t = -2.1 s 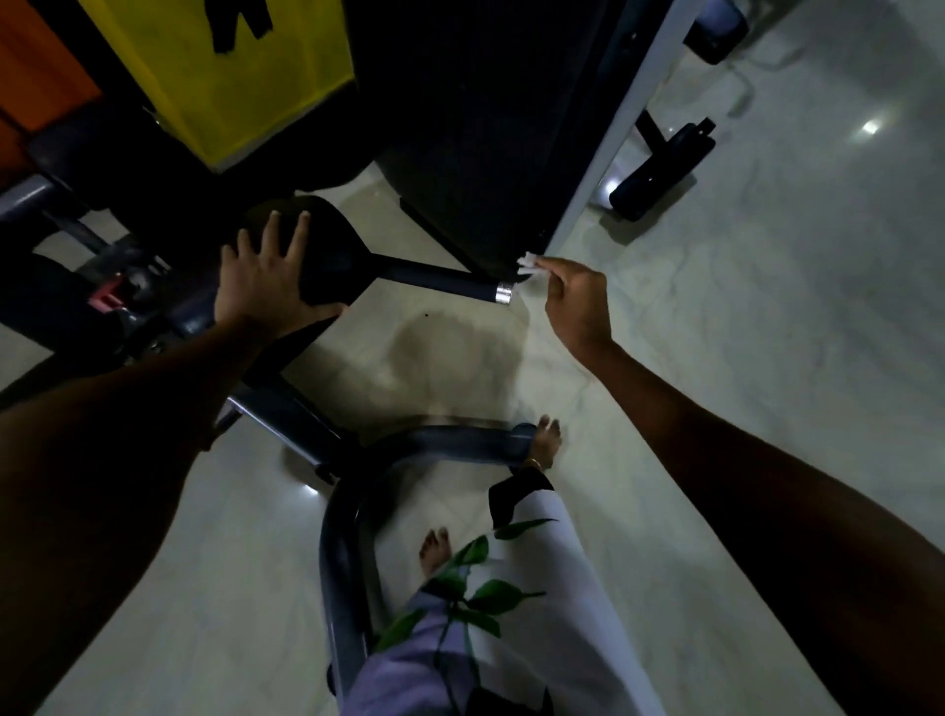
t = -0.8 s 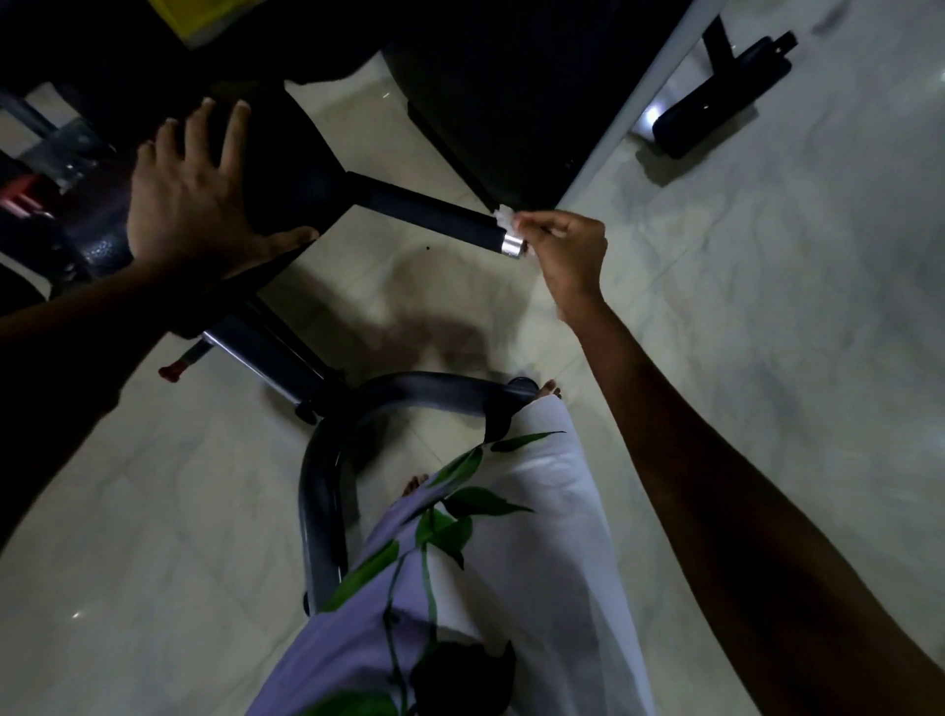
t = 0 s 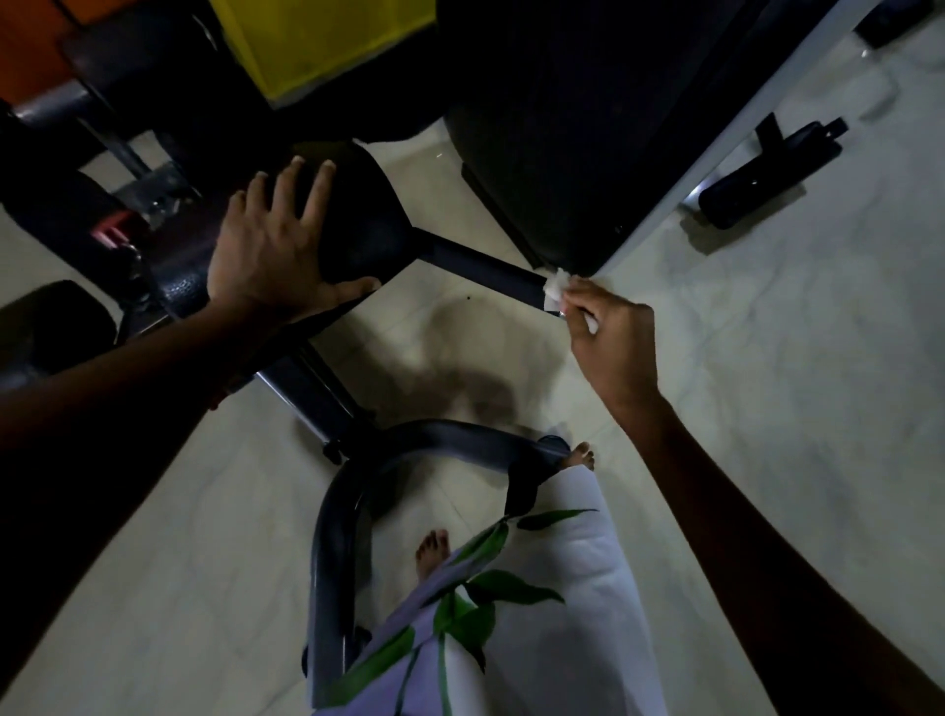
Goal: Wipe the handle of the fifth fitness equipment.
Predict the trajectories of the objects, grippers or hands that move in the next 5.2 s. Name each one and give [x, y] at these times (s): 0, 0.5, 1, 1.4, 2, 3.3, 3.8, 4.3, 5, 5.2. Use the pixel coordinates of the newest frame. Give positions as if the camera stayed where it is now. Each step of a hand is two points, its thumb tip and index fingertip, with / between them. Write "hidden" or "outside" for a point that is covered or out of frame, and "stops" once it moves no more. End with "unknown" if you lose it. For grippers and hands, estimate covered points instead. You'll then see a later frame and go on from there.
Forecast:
crumpled white wipe: [558, 289] [574, 286] [572, 291] [555, 295] [501, 278] hidden [481, 251] [490, 255] [563, 301] [591, 311]
right hand: [570, 299]/[569, 284] [578, 298]/[580, 281] [588, 304]/[583, 284] [582, 322]/[565, 297] [529, 314]/[503, 286] [431, 231]/[414, 230] [480, 251]/[476, 240] [507, 260]/[490, 246] [591, 294]/[571, 280] [592, 302]/[575, 286]

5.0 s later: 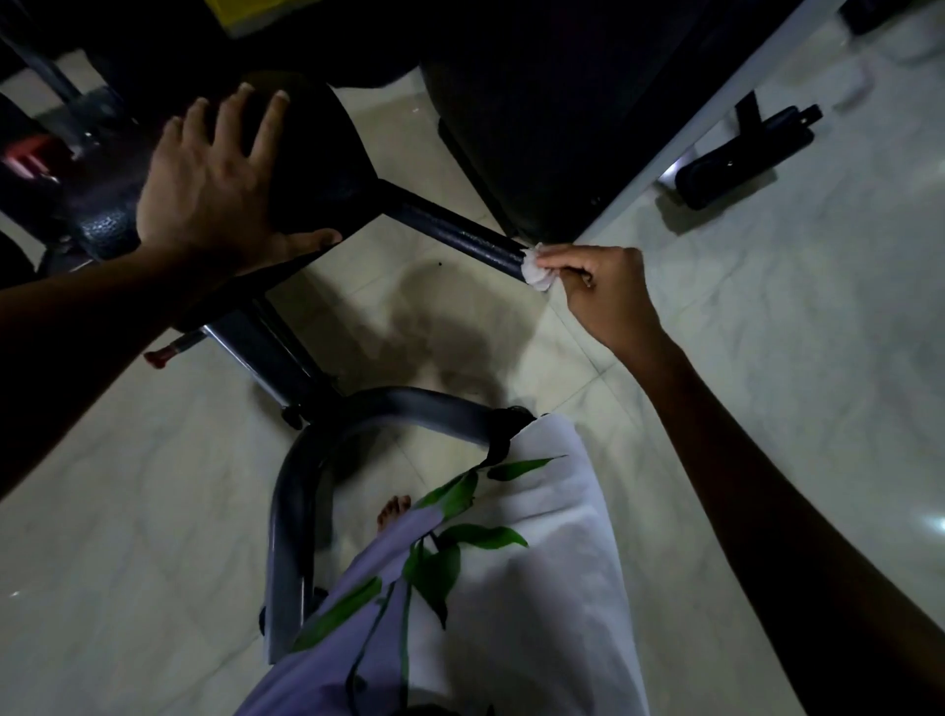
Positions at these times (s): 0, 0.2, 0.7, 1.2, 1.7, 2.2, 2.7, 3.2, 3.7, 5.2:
crumpled white wipe: [536, 269] [564, 281] [557, 292] [551, 307] [542, 271] [503, 257] [457, 229] [434, 217] [410, 214] [404, 230]
right hand: [565, 263]/[546, 248] [566, 272]/[550, 254] [551, 295]/[552, 282] [559, 295]/[560, 286] [554, 265]/[540, 257] [543, 292]/[514, 274] [499, 267]/[469, 257] [485, 261]/[455, 243] [443, 264]/[430, 234] [432, 215]/[395, 196]

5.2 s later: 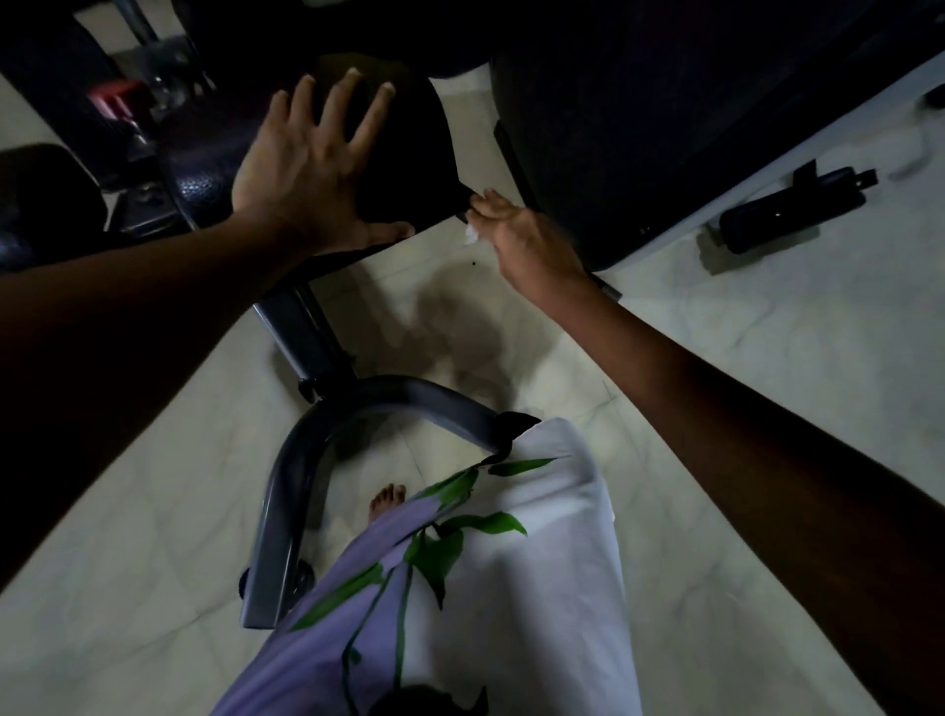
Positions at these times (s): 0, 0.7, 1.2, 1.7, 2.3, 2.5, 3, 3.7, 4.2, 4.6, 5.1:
crumpled white wipe: [471, 233] [549, 263] [492, 227] [500, 233] [548, 266] [481, 221] [566, 269] [619, 297] [609, 318] [605, 282] [607, 296]
right hand: [503, 224]/[468, 198] [576, 275]/[559, 246] [487, 220]/[499, 224] [530, 238]/[503, 225] [537, 255]/[544, 260] [482, 213]/[484, 216] [580, 270]/[580, 255] [627, 297]/[615, 292] [614, 319]/[616, 309] [626, 290]/[617, 276] [614, 321]/[595, 306]

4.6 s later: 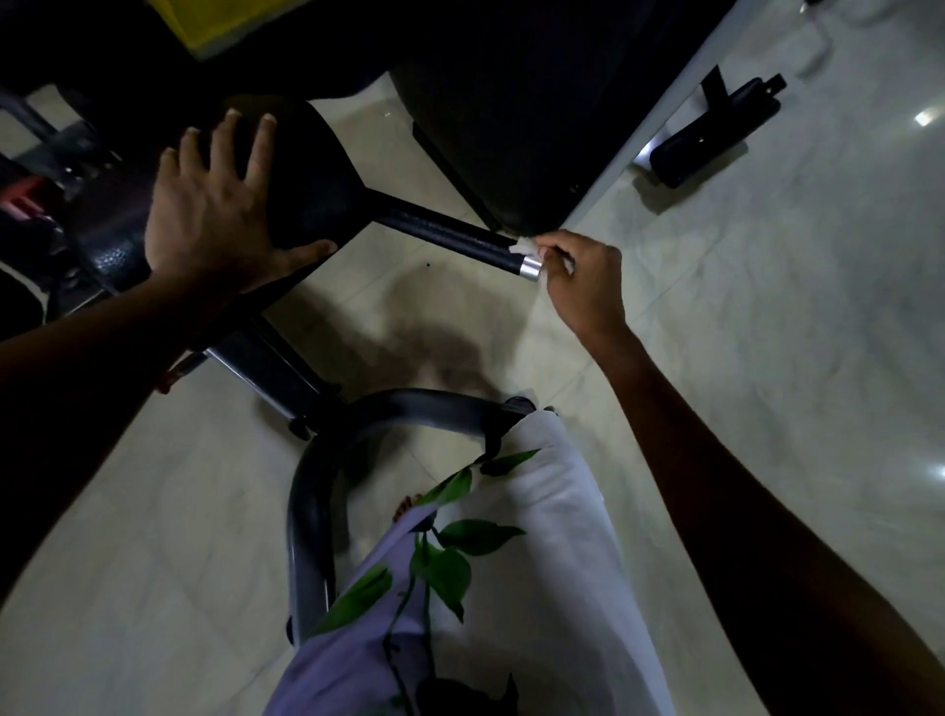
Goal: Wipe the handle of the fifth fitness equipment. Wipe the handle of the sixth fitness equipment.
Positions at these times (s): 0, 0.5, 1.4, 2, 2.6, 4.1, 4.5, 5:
crumpled white wipe: [529, 247] [532, 259] [445, 311] [311, 625] outside hidden hidden hidden
left hand: [327, 246]/[263, 115] [331, 245]/[261, 117] [312, 322]/[263, 266] outside/[145, 703] outside unknown
right hand: [548, 248]/[539, 238] [546, 280]/[523, 271] [457, 306]/[447, 299] [305, 621]/[312, 625] outside unknown

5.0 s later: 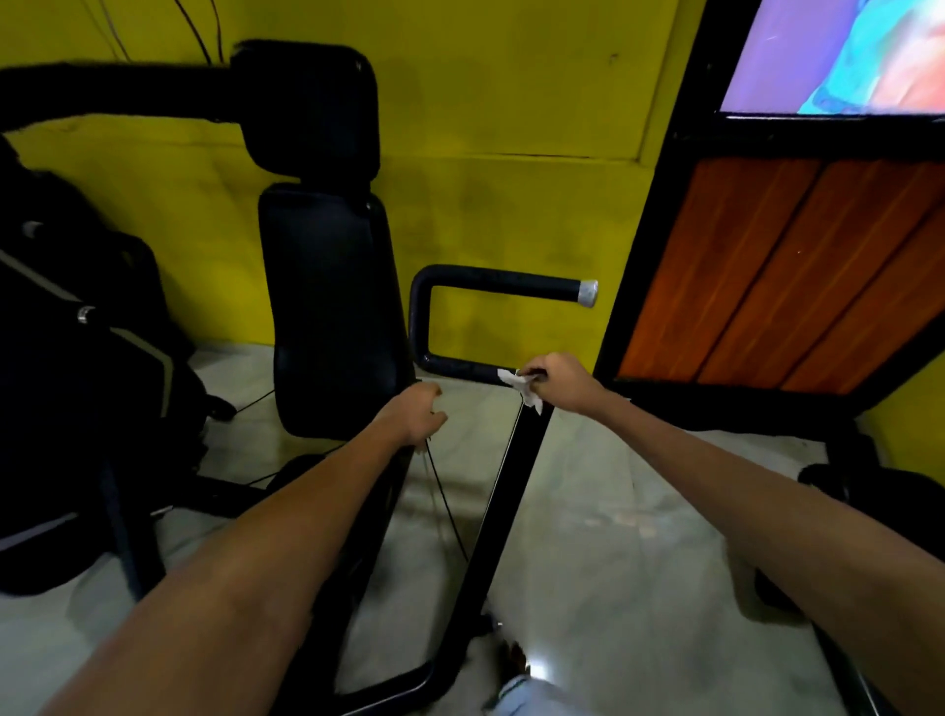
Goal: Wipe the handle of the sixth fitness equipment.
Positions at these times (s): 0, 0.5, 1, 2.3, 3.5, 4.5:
crumpled white wipe: [521, 385] [543, 310] [561, 277] [577, 271] [567, 274] [519, 270]
left hand: [446, 413]/[436, 396] [460, 376]/[457, 347] [454, 311]/[437, 259] stops
right hand: [542, 379]/[524, 379] [563, 311]/[554, 298] [569, 304]/[570, 283] [580, 292]/[573, 273] [566, 271]/[572, 277] [539, 282]/[541, 262]

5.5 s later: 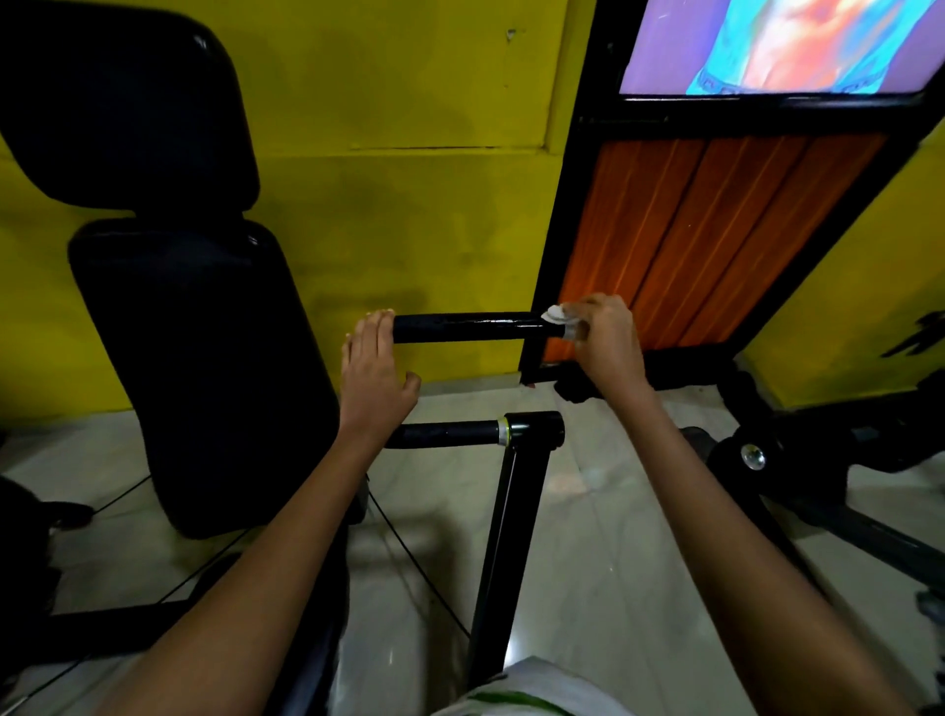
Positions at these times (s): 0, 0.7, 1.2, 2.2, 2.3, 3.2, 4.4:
crumpled white wipe: [558, 314] [480, 310] [420, 315] [467, 310] [480, 307] [407, 319] [359, 364]
left hand: [407, 372]/[385, 313] [401, 372]/[386, 312] [398, 372]/[388, 310] [481, 485]/[468, 418] [475, 491]/[462, 423] [417, 481]/[412, 415] [424, 483]/[410, 416]
right hand: [581, 330]/[570, 314] [486, 324]/[488, 299] [435, 332]/[430, 306] [502, 316]/[480, 300] [510, 311]/[489, 297] [421, 315]/[397, 314] [374, 350]/[375, 352]

